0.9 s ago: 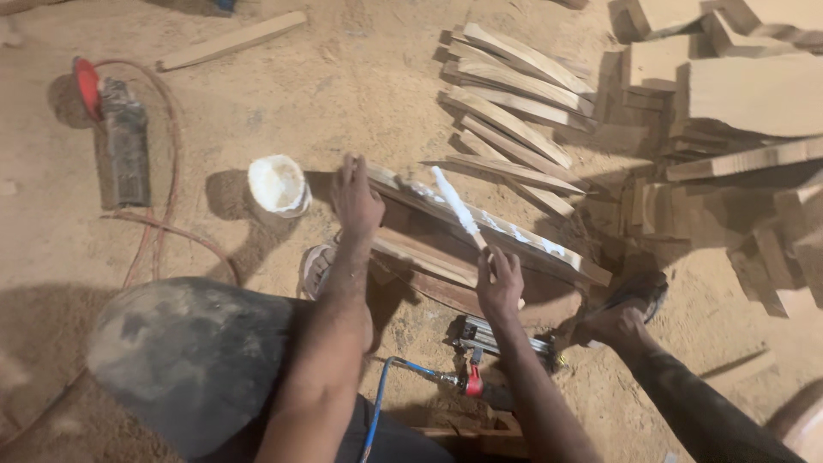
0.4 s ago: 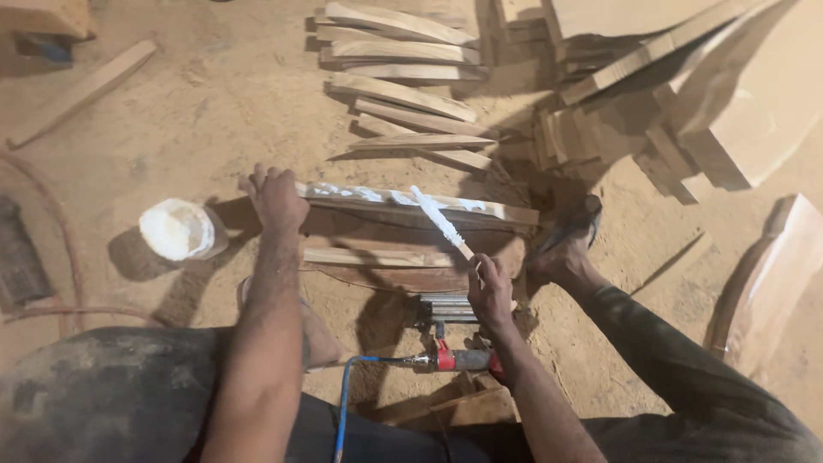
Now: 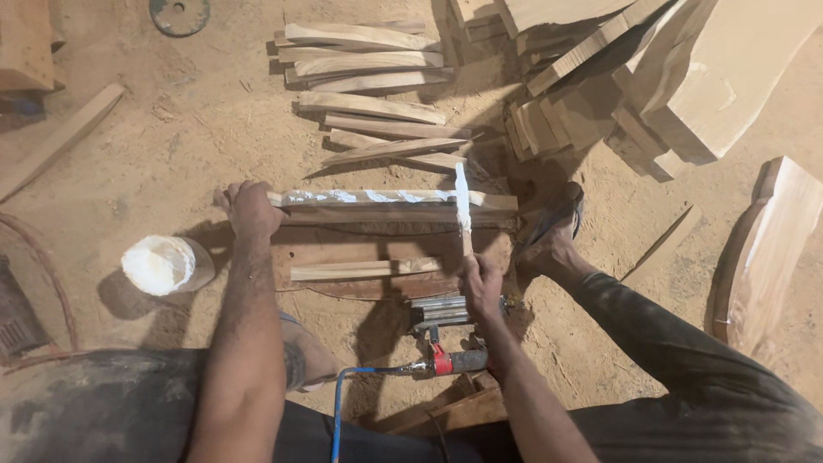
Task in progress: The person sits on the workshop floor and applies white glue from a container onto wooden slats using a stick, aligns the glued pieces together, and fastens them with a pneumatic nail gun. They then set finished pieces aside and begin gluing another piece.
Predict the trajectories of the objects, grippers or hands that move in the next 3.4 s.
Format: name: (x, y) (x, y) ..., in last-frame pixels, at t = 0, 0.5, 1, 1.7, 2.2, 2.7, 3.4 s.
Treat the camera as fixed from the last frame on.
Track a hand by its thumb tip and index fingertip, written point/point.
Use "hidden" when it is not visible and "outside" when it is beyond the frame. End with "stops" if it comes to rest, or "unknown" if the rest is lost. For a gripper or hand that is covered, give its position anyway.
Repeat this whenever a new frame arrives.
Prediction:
glue-coated wooden stick: (464, 216) (479, 225) (472, 229) (457, 225) (401, 218) (370, 215) (345, 184)
left hand: (286, 213)/(274, 190) (285, 215)/(272, 189) (287, 217)/(273, 191) (284, 205)/(280, 189) (286, 204)/(282, 188) (283, 200)/(283, 176) (282, 200)/(276, 168)
right hand: (471, 255)/(461, 258) (483, 277)/(480, 274) (487, 277)/(490, 263) (456, 277)/(455, 280) (415, 270)/(418, 263) (376, 269)/(382, 261) (359, 239)/(365, 224)

